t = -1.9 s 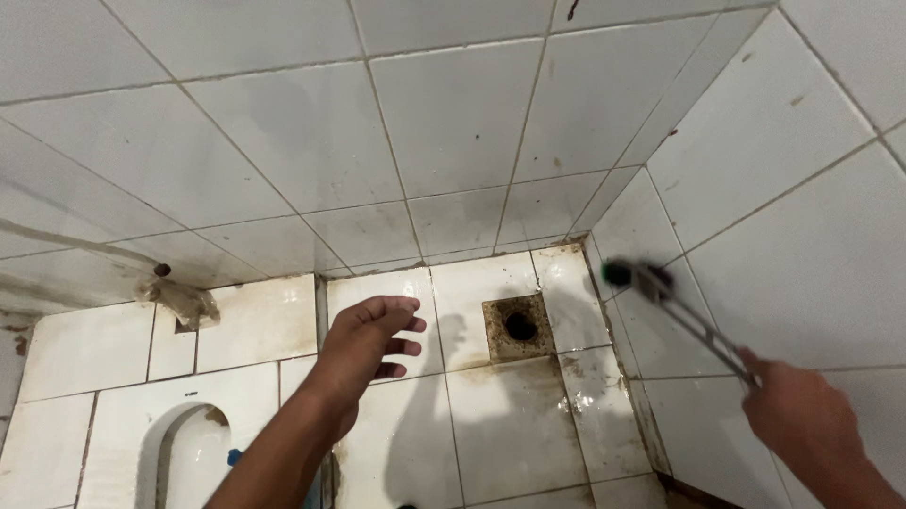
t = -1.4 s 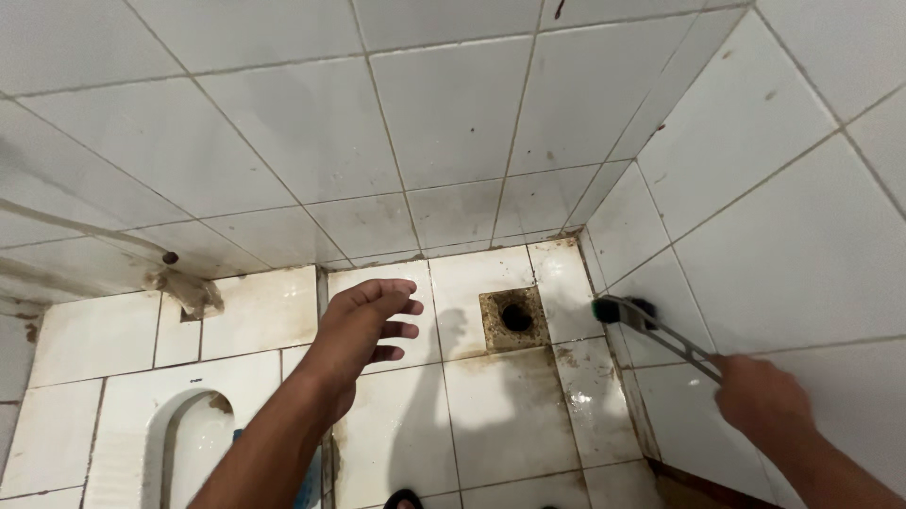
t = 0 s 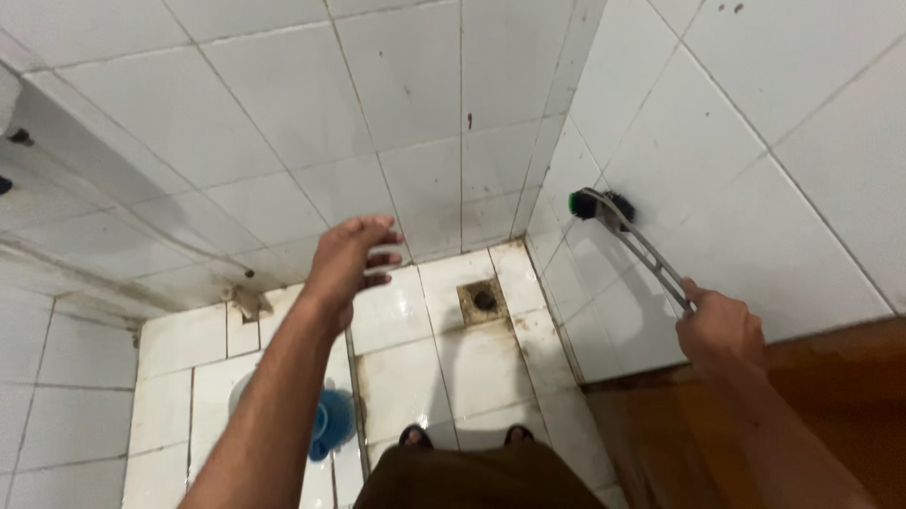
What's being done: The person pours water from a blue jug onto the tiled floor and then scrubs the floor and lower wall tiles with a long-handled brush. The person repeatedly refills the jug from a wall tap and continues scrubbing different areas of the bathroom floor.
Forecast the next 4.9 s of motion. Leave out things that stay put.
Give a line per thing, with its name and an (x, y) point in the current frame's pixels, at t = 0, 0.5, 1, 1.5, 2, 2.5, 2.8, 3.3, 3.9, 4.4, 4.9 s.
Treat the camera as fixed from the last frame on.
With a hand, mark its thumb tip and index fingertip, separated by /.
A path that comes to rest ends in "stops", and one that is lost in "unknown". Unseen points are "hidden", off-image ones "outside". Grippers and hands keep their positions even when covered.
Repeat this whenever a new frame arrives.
long-handled grey scrub brush: (637, 247) (706, 249) (699, 306) (713, 329) (781, 353) (717, 384) (716, 327) (712, 359) (636, 306) (606, 259) (615, 354)
left hand: (385, 222)/(393, 230) (320, 208)/(330, 215) (312, 236)/(323, 240) (379, 290)/(388, 288) (396, 308)/(405, 302) (375, 303)/(384, 302) (346, 284)/(356, 284) (324, 240)/(339, 241) (369, 240)/(380, 240) (393, 275)/(400, 278) (396, 291)/(404, 290)
right hand: (692, 320)/(688, 283) (784, 371)/(786, 320) (770, 406)/(778, 413) (782, 432)/(782, 390) outside/(883, 466) (805, 492)/(797, 462) (795, 461)/(804, 417) (787, 461)/(790, 450) (695, 358)/(685, 331) (664, 297)/(650, 282) (660, 361)/(664, 364)

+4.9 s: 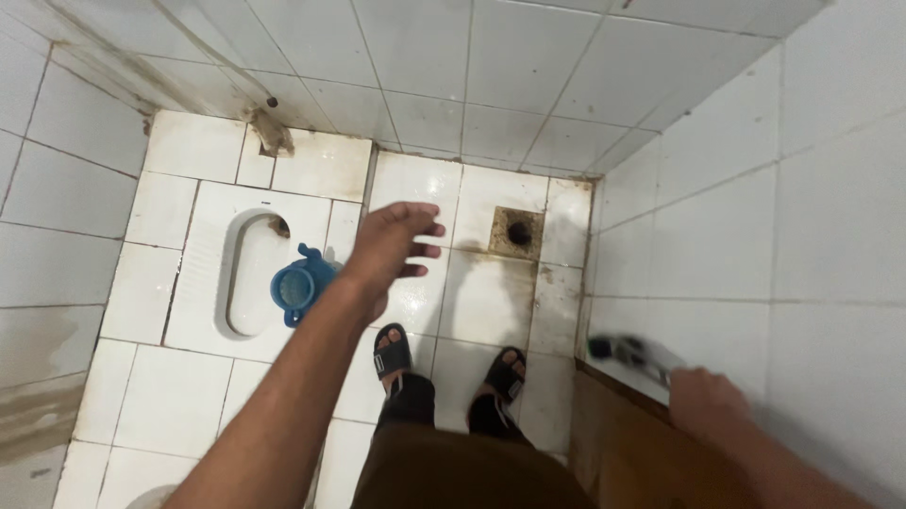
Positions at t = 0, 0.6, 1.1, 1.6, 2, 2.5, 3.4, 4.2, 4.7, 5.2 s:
long-handled grey scrub brush: (637, 361) (641, 235) (604, 327) (597, 347) (609, 263) (594, 315) (618, 167) (611, 173) (593, 237) (597, 315)
left hand: (430, 217)/(440, 215) (446, 205)/(452, 205) (446, 205)/(453, 207) (451, 202)/(456, 206) (456, 200)/(457, 204) (454, 201)/(456, 204) (452, 202)/(456, 205) (451, 194)/(457, 198) (450, 198)/(454, 200) (444, 200)/(449, 202)
right hand: (684, 395)/(685, 396) (689, 270)/(697, 275) (643, 351)/(648, 352) (633, 353)/(637, 350) (644, 279)/(652, 281) (621, 322)/(627, 325) (652, 184)/(656, 183) (639, 181)/(644, 184) (615, 249)/(618, 251) (623, 327)/(630, 332)

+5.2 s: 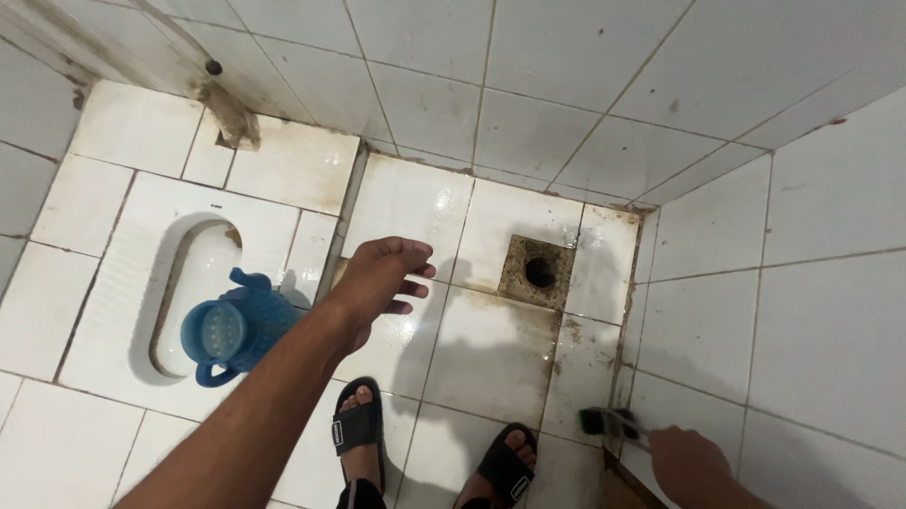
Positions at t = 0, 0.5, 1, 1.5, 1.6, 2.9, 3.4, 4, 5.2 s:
long-handled grey scrub brush: (623, 427) (694, 278) (750, 323) (878, 231) (891, 228) outside hidden outside hidden
left hand: (421, 256)/(429, 257) (412, 250)/(422, 251) (417, 219)/(429, 224) (405, 159)/(420, 170) (403, 149)/(421, 160) outside/(341, 19) unknown
right hand: (662, 455)/(670, 464) (753, 328)/(755, 332) (853, 396)/(832, 364) outside outside outside unknown

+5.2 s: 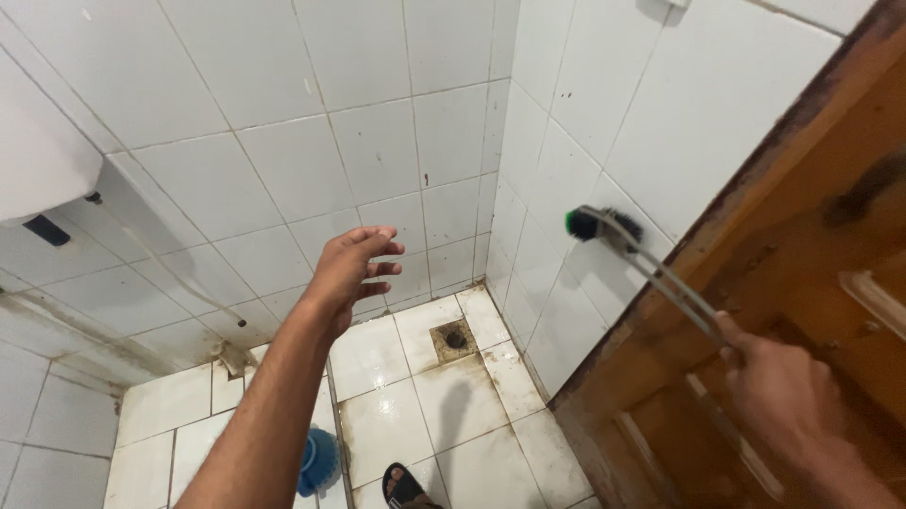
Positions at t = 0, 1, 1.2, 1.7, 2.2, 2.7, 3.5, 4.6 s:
long-handled grey scrub brush: (657, 274) (615, 319) (605, 311) (586, 331) (553, 279) (555, 319) (507, 255) (494, 263)
left hand: (386, 232)/(395, 236) (359, 246)/(368, 250) (337, 245)/(347, 249) (337, 228)/(348, 235) (350, 241)/(356, 245) (364, 261)/(369, 264) (382, 295)/(388, 297) (381, 314)/(386, 316)
right hand: (739, 367)/(729, 329) (670, 353)/(679, 354) (666, 344)/(674, 347) (643, 347)/(651, 356) (600, 300)/(595, 293) (587, 311)/(588, 315) (535, 252)/(541, 252) (517, 256)/(523, 255)

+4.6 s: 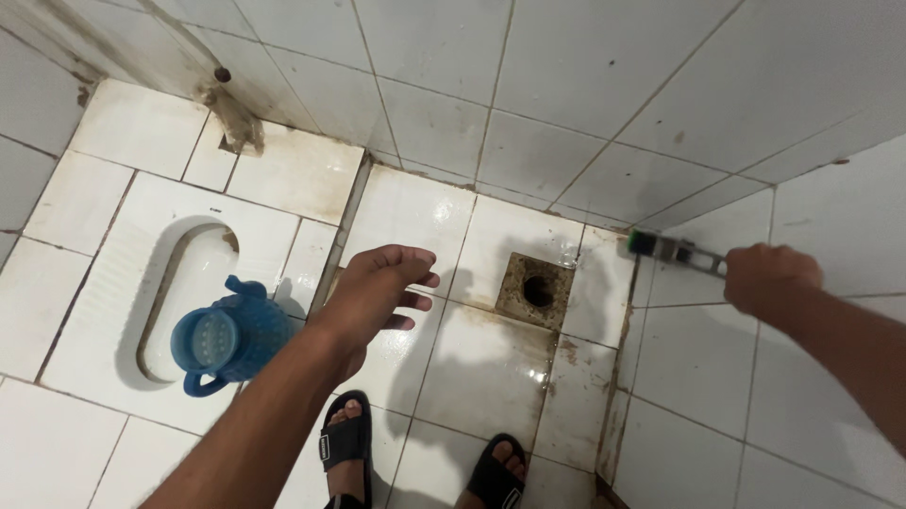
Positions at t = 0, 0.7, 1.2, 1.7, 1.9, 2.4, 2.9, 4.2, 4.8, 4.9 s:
long-handled grey scrub brush: (685, 254) (630, 422) (681, 265) (681, 319) (667, 350) (604, 400) outside outside outside outside
left hand: (422, 266)/(434, 266) (402, 277)/(416, 277) (374, 277)/(389, 274) (366, 285)/(379, 282) (375, 287)/(389, 287) (419, 269)/(432, 274) (505, 374)/(503, 370) outside outside outside
right hand: (745, 283)/(755, 286) (679, 439)/(685, 439) (740, 294)/(749, 286) (749, 351)/(754, 349) (737, 401)/(741, 397) (616, 480)/(623, 478) outside outside outside outside

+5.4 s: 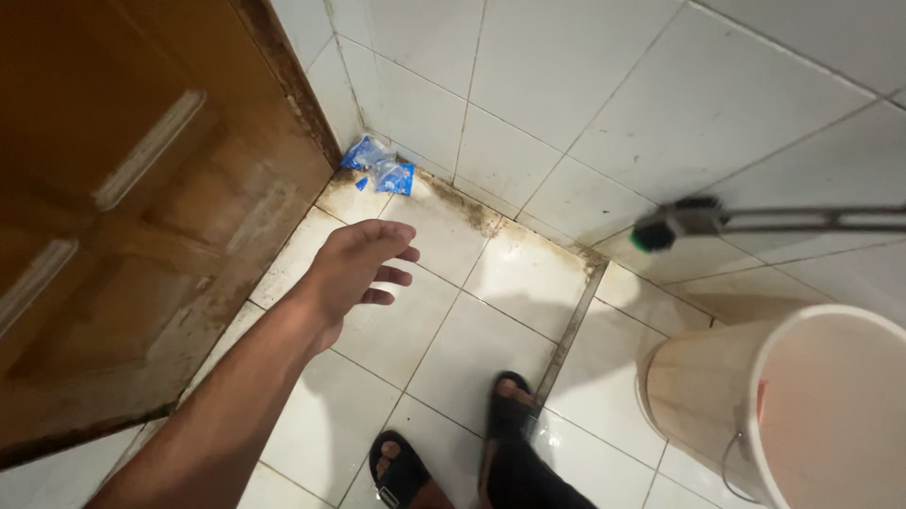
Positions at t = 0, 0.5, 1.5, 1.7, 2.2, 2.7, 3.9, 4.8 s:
long-handled grey scrub brush: (772, 221) (714, 228) (673, 244) (694, 268) (645, 234) (612, 224) (523, 195) (514, 176)
left hand: (401, 238)/(412, 240) (433, 219)/(436, 227) (448, 235)/(451, 237) (454, 242)/(456, 246) (458, 244)/(460, 245) (461, 243)/(463, 248) (392, 253)/(400, 253) (276, 235)/(289, 236)
right hand: (846, 241)/(810, 221) (812, 223)/(788, 207) (744, 239)/(736, 238) (743, 259)/(744, 250) (714, 234)/(709, 233) (686, 242)/(683, 231) (568, 186)/(575, 182) (581, 165)/(584, 163)

